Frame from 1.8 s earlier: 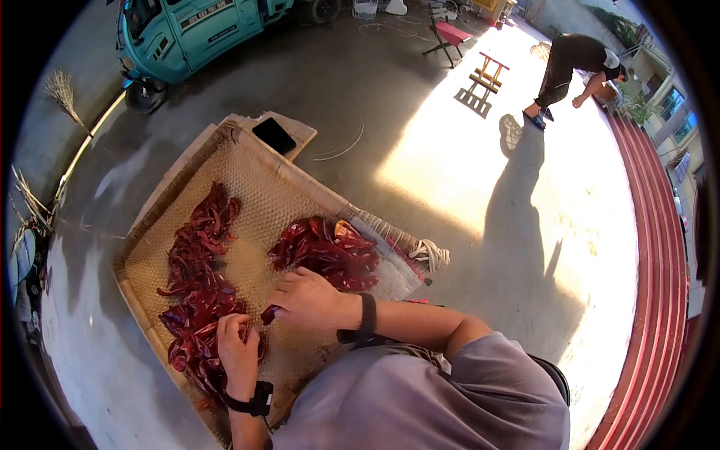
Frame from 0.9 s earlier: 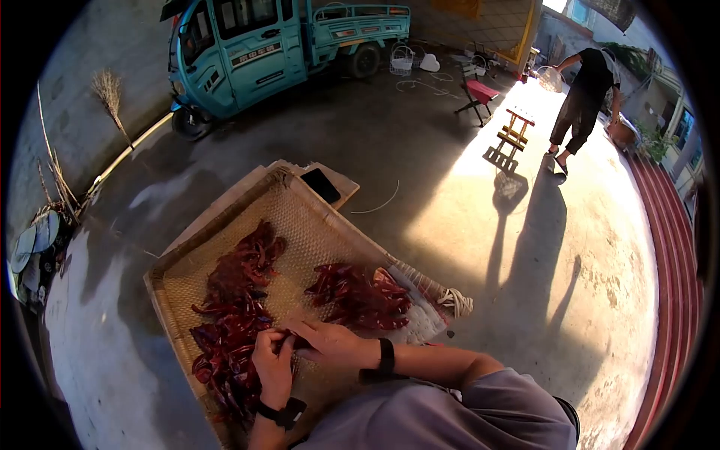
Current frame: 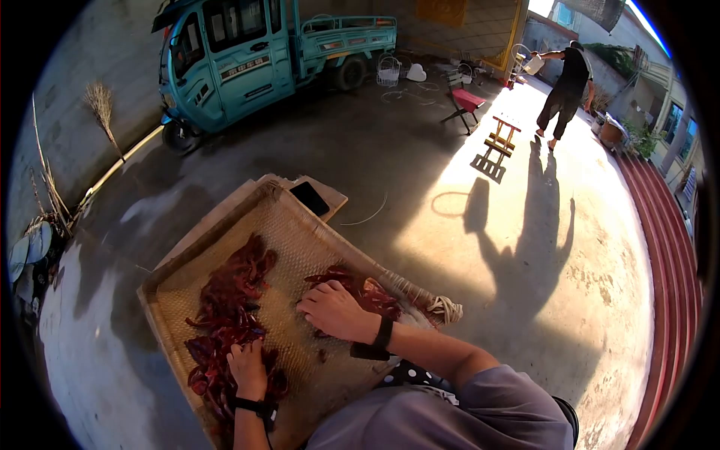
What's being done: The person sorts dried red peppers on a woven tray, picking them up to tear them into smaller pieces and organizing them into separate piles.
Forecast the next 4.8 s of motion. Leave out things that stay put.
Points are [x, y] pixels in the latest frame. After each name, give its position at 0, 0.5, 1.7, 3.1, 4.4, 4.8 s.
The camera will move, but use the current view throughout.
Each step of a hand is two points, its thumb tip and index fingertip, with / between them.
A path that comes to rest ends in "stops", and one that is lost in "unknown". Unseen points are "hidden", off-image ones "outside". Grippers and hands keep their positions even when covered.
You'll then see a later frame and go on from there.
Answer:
dried red pepper: hidden hidden [284, 376] [294, 367] [298, 358] [297, 366]
left hand: [258, 363]/[256, 346] [243, 364]/[246, 349] [274, 357]/[274, 351] [278, 354]/[281, 350] [286, 355]/[285, 350] [284, 356]/[286, 351]
right hand: [311, 317]/[302, 308] [308, 355]/[299, 349] [339, 300]/[330, 283] [302, 364]/[289, 345] [314, 365]/[299, 347] [315, 376]/[295, 352]

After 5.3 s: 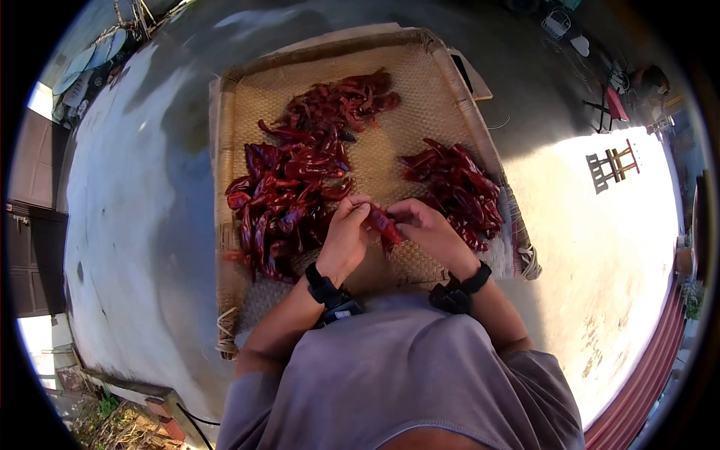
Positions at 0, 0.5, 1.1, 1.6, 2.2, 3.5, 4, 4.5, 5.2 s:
dried red pepper: [384, 225] [385, 209] [420, 160] [431, 157] [431, 157] [431, 157] hidden hidden hidden
dried red pepper: hidden hidden hidden hidden [384, 221] [381, 197] [437, 139] [444, 132] hidden
left hand: [363, 204]/[367, 199] [359, 198]/[360, 194] [423, 166]/[411, 148] [327, 161]/[340, 150] [375, 230]/[383, 212] [374, 204]/[374, 189] [288, 150]/[296, 132] [297, 141]/[297, 132] [284, 152]/[282, 141]
right hand: [396, 224]/[388, 212] [435, 189]/[423, 181] [451, 200]/[442, 187] [422, 224]/[411, 213] [394, 221]/[392, 206] [405, 198]/[394, 184] [458, 141]/[449, 131] [419, 163]/[411, 146] [450, 130]/[444, 120]

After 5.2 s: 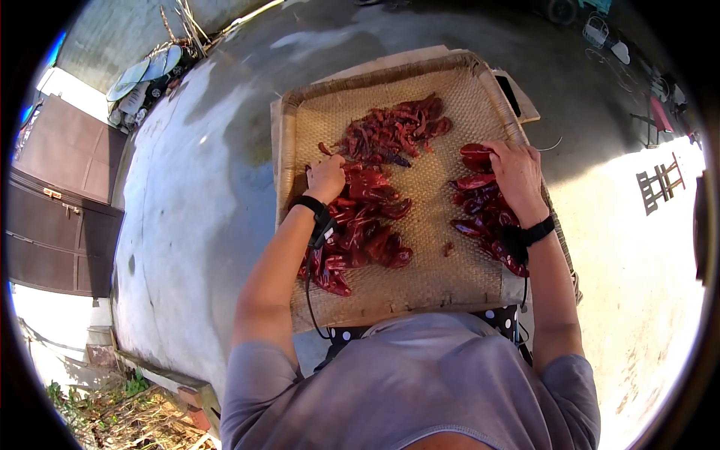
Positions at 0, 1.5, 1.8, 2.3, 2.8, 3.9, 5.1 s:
dried red pepper: hidden hidden [376, 187] [404, 203] [491, 217] hidden hidden
dried red pepper: hidden hidden hidden hidden [448, 260] [474, 273] [466, 269]
left hand: [343, 174]/[341, 164] [373, 178]/[365, 168] [380, 195]/[365, 182] [403, 207]/[388, 194] [442, 265]/[441, 249] [448, 274]/[441, 257] [400, 245]/[401, 226]
right hand: [494, 156]/[489, 146] [504, 178]/[506, 156] [496, 184]/[496, 161] [426, 225]/[425, 201] [504, 229]/[507, 210] [500, 257]/[503, 246] [501, 252]/[499, 242]

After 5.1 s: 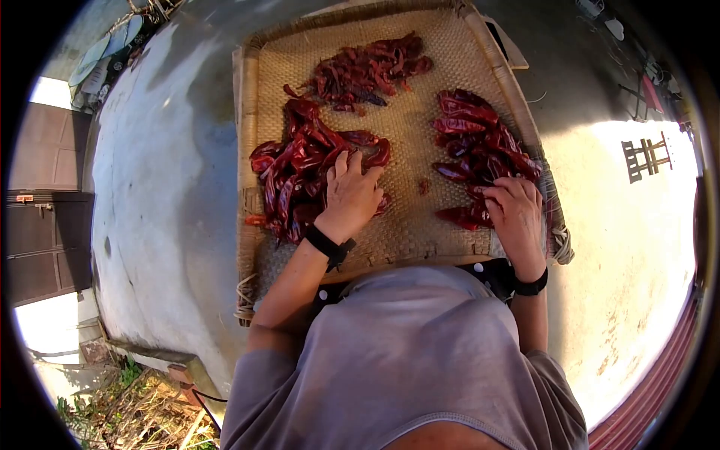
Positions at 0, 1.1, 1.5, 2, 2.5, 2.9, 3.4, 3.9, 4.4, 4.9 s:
dried red pepper: [360, 138] [367, 137] [373, 140] [448, 169] [509, 171] hidden hidden hidden hidden hidden
dried red pepper: hidden hidden hidden hidden [356, 182] [360, 174] [378, 157] [383, 169] [426, 132] [452, 125]
left hand: [377, 191]/[378, 170] [365, 163]/[365, 148] [362, 151]/[361, 151] [420, 190]/[433, 179] [351, 193]/[349, 172] [357, 190]/[349, 170] [378, 169]/[374, 163] [374, 179]/[378, 164] [330, 145]/[327, 137] [325, 137]/[334, 123]
right hand: [493, 200]/[491, 188] [482, 190]/[486, 170] [479, 192]/[480, 171] [441, 182]/[447, 144] [509, 178]/[510, 160] [435, 152]/[430, 139] [395, 165]/[394, 148] [392, 174]/[387, 154] [438, 145]/[437, 131] [448, 145]/[443, 134]

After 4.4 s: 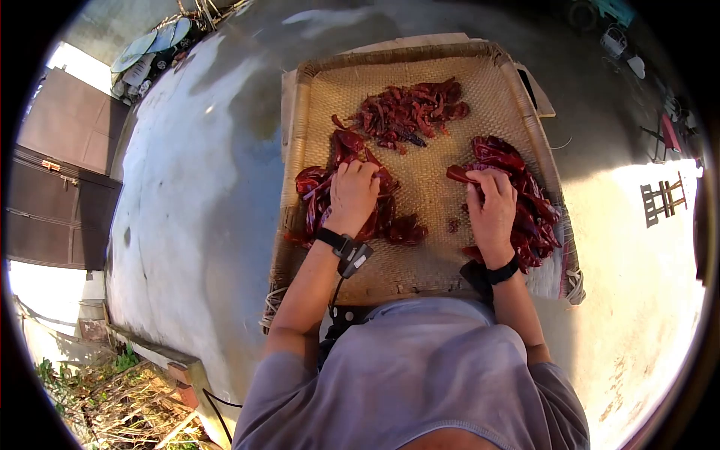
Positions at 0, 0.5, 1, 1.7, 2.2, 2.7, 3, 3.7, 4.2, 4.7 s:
dried red pepper: [461, 174] [484, 170] [484, 170] [484, 170] hidden hidden hidden hidden hidden hidden
dried red pepper: hidden hidden [429, 200] [455, 185] hidden hidden hidden hidden hidden hidden
dried red pepper: hidden hidden hidden hidden [366, 161] [433, 198] [485, 180] hidden hidden hidden
dried red pepper: hidden hidden hidden hidden hidden [382, 154] [382, 154] [381, 157] [438, 194] [435, 184]
left hand: [374, 178]/[372, 169] [368, 169]/[377, 158] [410, 220]/[413, 194] [353, 149]/[347, 135] [376, 166]/[369, 153] [422, 191]/[423, 187] [374, 177]/[370, 160] [380, 169]/[369, 147] [448, 195]/[438, 174] [437, 168]/[423, 162]
right hand: [471, 187]/[471, 175] [479, 188]/[476, 178] [447, 204]/[443, 187] [470, 191]/[467, 182] [456, 199]/[454, 185] [454, 198]/[453, 185] [499, 179]/[498, 168] [481, 187]/[479, 173] [465, 190]/[464, 175] [479, 187]/[477, 176]

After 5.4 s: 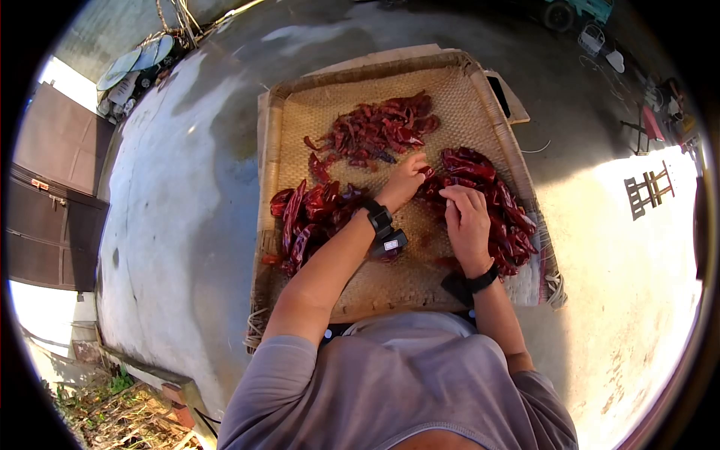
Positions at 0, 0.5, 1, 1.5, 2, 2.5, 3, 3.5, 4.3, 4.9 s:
dried red pepper: [425, 173] [416, 166] [409, 166] [402, 165] stops
dried red pepper: hidden hidden hidden hidden hidden [332, 189] [338, 187] [384, 235] [396, 226] hidden
left hand: [424, 176]/[425, 157] [410, 160]/[406, 149] [432, 174]/[424, 160] [336, 177]/[328, 184] [388, 186]/[386, 172] [333, 196]/[327, 179] [338, 197]/[331, 182] [381, 239]/[380, 227] [386, 230]/[384, 219] [351, 194]/[342, 170]
right hand: [451, 202]/[446, 191] [457, 201]/[451, 191] [455, 202]/[449, 192] [451, 203]/[445, 194] [452, 204]/[445, 195] [450, 205]/[444, 195] [447, 208]/[439, 201] [407, 235]/[400, 224] [407, 232]/[402, 213] [461, 203]/[464, 188]

